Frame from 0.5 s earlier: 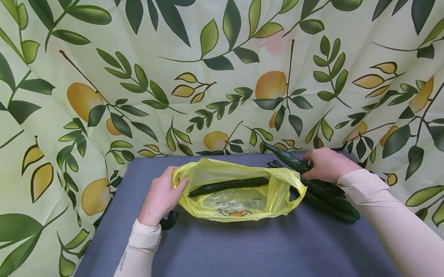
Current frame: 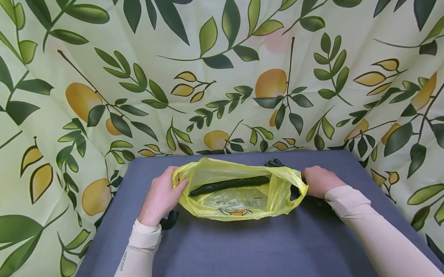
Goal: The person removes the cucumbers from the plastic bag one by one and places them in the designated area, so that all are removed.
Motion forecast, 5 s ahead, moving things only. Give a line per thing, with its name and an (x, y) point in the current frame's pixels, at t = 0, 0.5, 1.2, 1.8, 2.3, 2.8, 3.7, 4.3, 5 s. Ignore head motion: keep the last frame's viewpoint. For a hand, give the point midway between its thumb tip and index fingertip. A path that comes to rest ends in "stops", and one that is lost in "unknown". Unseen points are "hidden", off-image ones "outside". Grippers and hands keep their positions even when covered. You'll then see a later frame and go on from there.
yellow plastic bag: (238, 191) (238, 191) (238, 190) (238, 190) (238, 190) (239, 190) (238, 190) (237, 189) (226, 196)
dark green cucumber: (307, 190) hidden hidden hidden hidden hidden hidden (318, 192) (318, 192)
right hand: (304, 192) (299, 193) (303, 192) (308, 183) (308, 182) (303, 191) (298, 190) (302, 175) (225, 173)

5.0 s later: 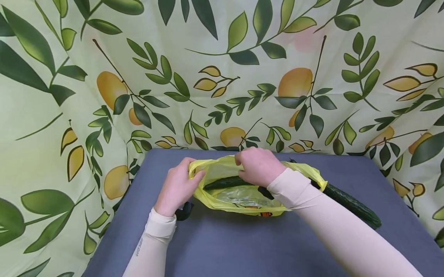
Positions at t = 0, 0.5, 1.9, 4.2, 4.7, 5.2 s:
yellow plastic bag: (243, 192) (253, 187) (255, 186) (254, 190) (254, 192) (249, 191)
left hand: (202, 170) (202, 169) (199, 173) (189, 172) (191, 177) (192, 177)
right hand: (243, 169) (238, 185) (237, 181) unknown

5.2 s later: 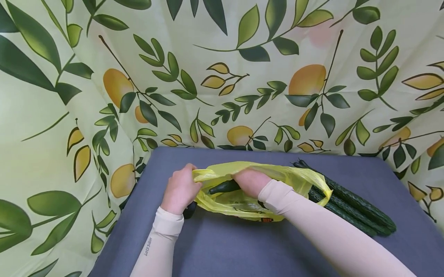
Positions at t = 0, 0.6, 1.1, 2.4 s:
yellow plastic bag: (258, 192) (251, 195) stops
dark green cucumber: (241, 185) (247, 180) (268, 159) (350, 180)
left hand: (199, 178) (196, 171) (194, 171) (188, 175)
right hand: (240, 183) (240, 180) (265, 162) (342, 175)

